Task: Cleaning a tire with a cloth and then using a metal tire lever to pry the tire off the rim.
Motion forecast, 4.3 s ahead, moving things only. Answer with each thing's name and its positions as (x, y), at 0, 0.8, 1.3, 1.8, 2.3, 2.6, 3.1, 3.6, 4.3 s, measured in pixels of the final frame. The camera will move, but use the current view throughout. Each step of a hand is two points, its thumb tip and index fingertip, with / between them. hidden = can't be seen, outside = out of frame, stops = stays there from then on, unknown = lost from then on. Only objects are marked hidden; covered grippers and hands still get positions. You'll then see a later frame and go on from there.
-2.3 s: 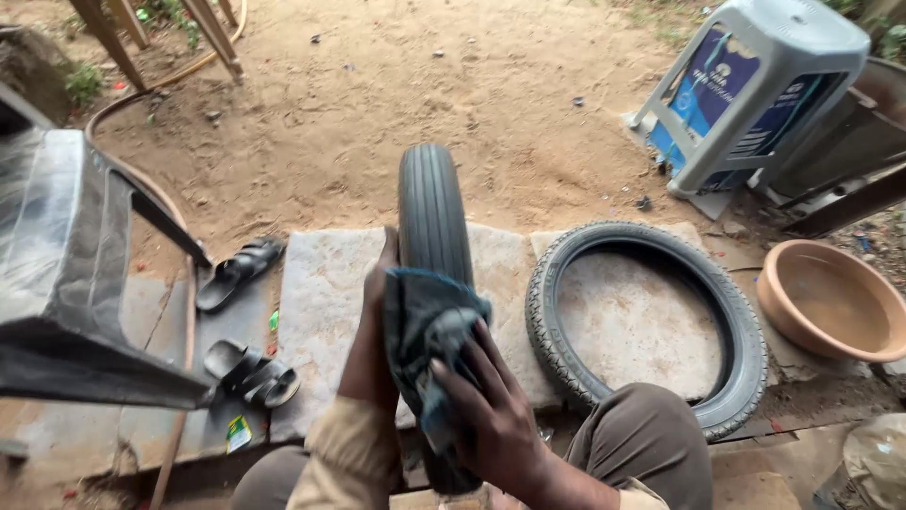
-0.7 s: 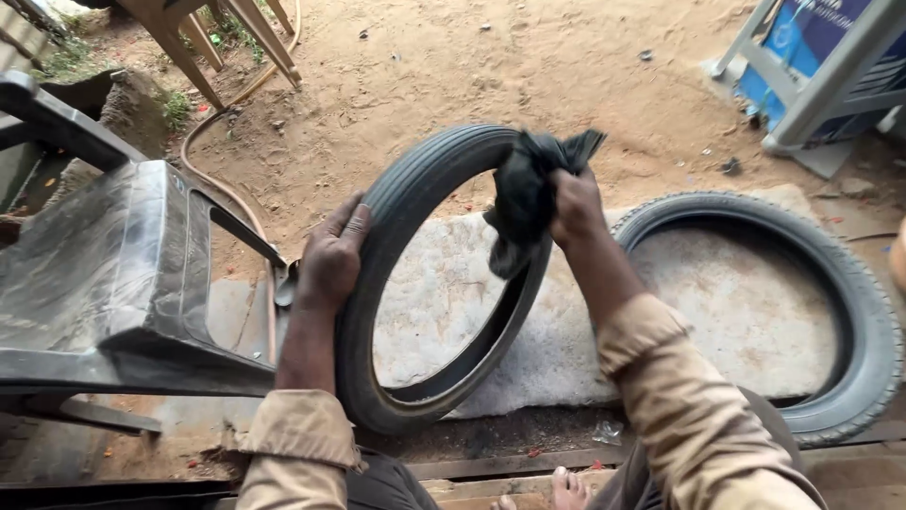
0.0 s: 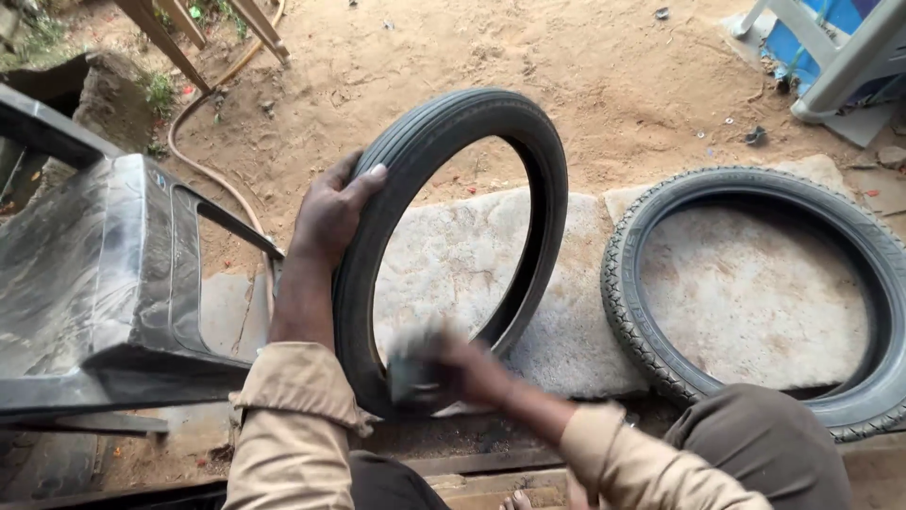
dark teal cloth: (418, 368) (419, 198) (438, 293) (508, 145) (550, 162) (522, 275) (504, 286) (890, 455) outside
left hand: (378, 167)/(362, 150) (368, 168)/(367, 149) (351, 184)/(347, 163) (374, 247)/(336, 201) (380, 241)/(339, 197) (391, 237)/(347, 188) (388, 225)/(336, 179) (422, 220)/(377, 168) (492, 478)/(475, 479)
right hand: (431, 377)/(416, 350) (432, 197)/(430, 189) (442, 312)/(436, 299) (515, 154)/(525, 132) (562, 166)/(559, 157) (526, 283)/(534, 270) (538, 280)/(528, 272) (901, 443)/outside outside

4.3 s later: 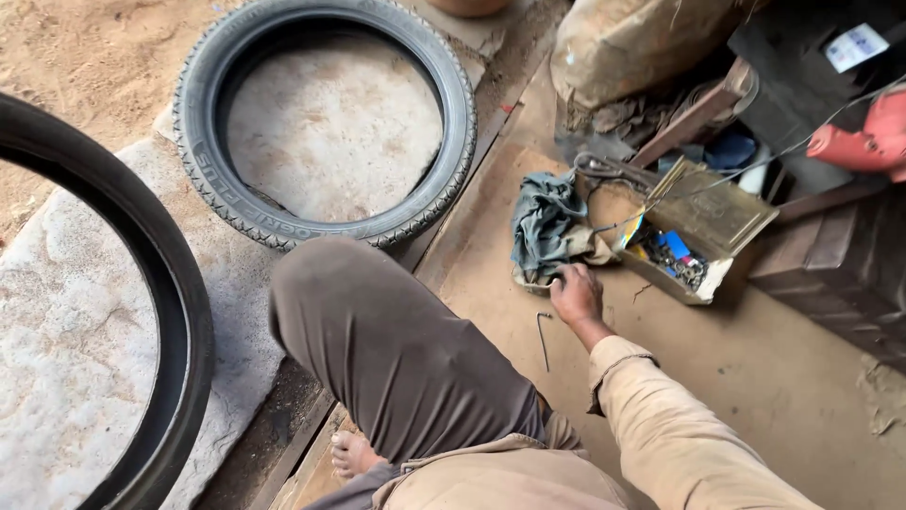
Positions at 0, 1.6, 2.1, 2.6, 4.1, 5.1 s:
black ribbed tire: (28, 333) hidden outside outside outside outside

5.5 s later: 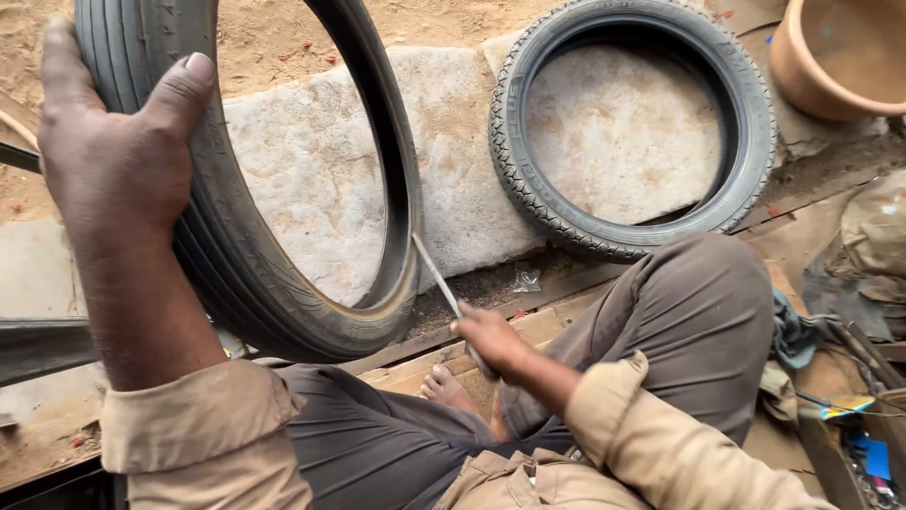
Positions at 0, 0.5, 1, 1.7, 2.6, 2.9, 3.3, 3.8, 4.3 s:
black ribbed tire: (262, 142) (248, 138) (241, 128) (245, 118) (262, 141) (257, 137) (257, 124) (162, 230) (214, 187)
gray knobby tire: (633, 126) (633, 126) (633, 126) (633, 126) (633, 126) (633, 126) (632, 120) (495, 138) (508, 146)
metal tire lever with loop handle: (456, 307) (447, 277) (440, 299) (471, 291) (452, 269) (514, 213) (535, 170) (446, 108) (502, 287)
left hand: (195, 91)/(49, 21) (169, 83)/(77, 12) (127, 41)/outside (158, 60)/(35, 9) (213, 90)/(45, 43) (188, 152)/(138, 109) (183, 161)/(233, 139) (134, 299)/(195, 303) outside
right hand: (452, 320)/(453, 302) (449, 304)/(454, 286) (448, 318)/(450, 290) (471, 294)/(466, 300) (448, 272)/(446, 250) (503, 195)/(506, 205) (526, 149)/(536, 158) (441, 123)/(435, 128) (482, 255)/(476, 244)

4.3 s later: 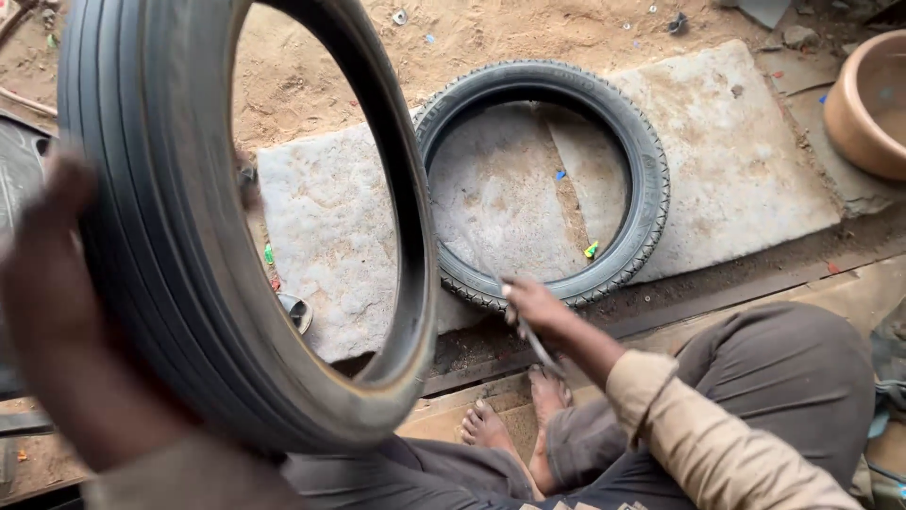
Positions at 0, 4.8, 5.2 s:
black ribbed tire: (262, 198) (234, 138) (232, 134)
metal tire lever with loop handle: (524, 323) (449, 241) (448, 238)
left hand: (66, 178)/(76, 163) (120, 4)/(137, 22) outside/(128, 29)
right hand: (505, 289)/(500, 279) (448, 252)/(447, 227) (446, 247)/(444, 231)

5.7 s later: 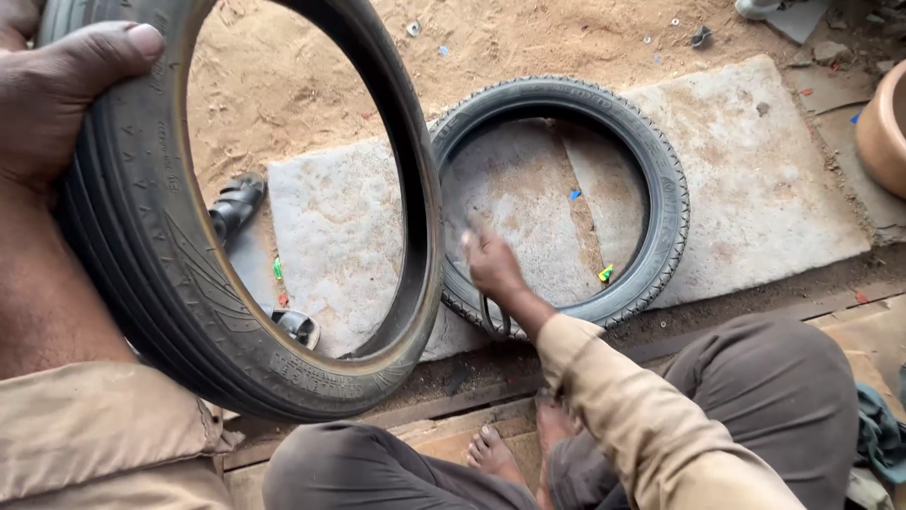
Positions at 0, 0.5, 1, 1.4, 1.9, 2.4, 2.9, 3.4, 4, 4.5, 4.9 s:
black ribbed tire: (255, 177) (264, 180) (263, 197) (275, 194) (295, 189) (287, 182) (284, 177) (292, 192) (289, 193) (287, 212) (300, 195)
metal tire lever with loop handle: (478, 255) (499, 267) (480, 307) (485, 344) (493, 318) (471, 332) (466, 314) (471, 311) (473, 333) (490, 362) (478, 316)
left hand: (155, 36)/(134, 1) (165, 34)/(149, 4) (166, 61)/outside (183, 75)/outside (195, 62)/(170, 35) (212, 55)/(183, 39) (202, 46)/(185, 31) (198, 48)/(180, 59) (363, 388)/(190, 395) (289, 247)/(64, 183) (279, 239)/(74, 162)
right hand: (471, 240)/(470, 219) (489, 275)/(495, 275) (481, 304)/(484, 320) (481, 343)/(478, 312) (481, 313)/(477, 290) (465, 325)/(461, 307) (463, 313)/(464, 287) (463, 305)/(461, 287) (466, 330)/(468, 308) (478, 344)/(472, 322) (470, 312)/(468, 304)

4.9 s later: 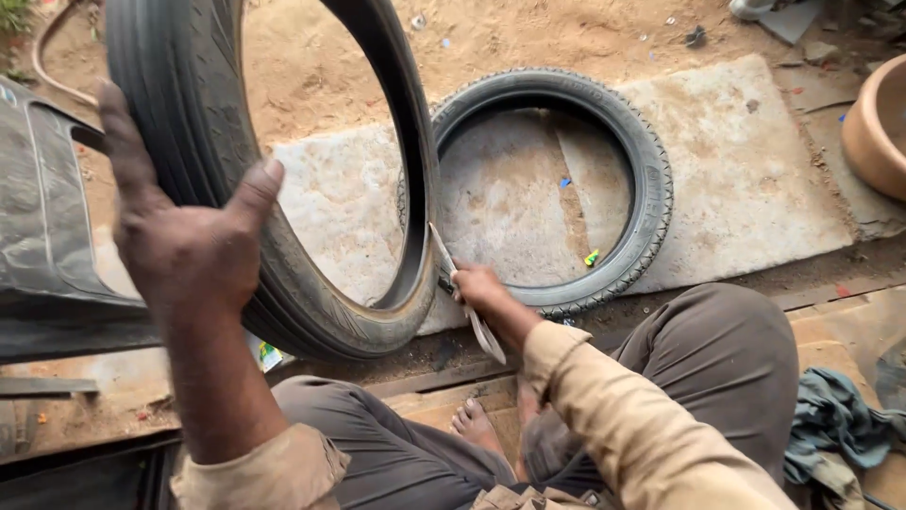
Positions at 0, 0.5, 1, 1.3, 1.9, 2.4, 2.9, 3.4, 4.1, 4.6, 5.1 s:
black ribbed tire: (286, 142) (284, 131) (277, 132) (280, 131) (285, 118) (279, 119) (281, 120) (270, 125) (281, 138) stops
metal tire lever with loop handle: (463, 290) (458, 334) (457, 278) (453, 294) (456, 301) (449, 265) (449, 302) (430, 326) (469, 325) (453, 280) (457, 272)
left hand: (267, 183)/(91, 97) (228, 146)/(95, 52) (231, 146)/(135, 70) (235, 121)/(111, 67) (234, 133)/(111, 31) (233, 137)/(98, 30) (233, 142)/(92, 41) (244, 158)/(96, 56) (243, 173)/(104, 82) (250, 176)/(104, 89) (252, 171)/(103, 80)
right hand: (455, 287)/(454, 279) (448, 296)/(448, 283) (448, 274)/(446, 267) (443, 279)/(441, 269) (446, 271)/(448, 261) (443, 253)/(449, 244) (441, 279)/(438, 269) (422, 302)/(417, 279) (458, 304)/(460, 277) (444, 271)/(447, 249) (450, 264)/(454, 245)

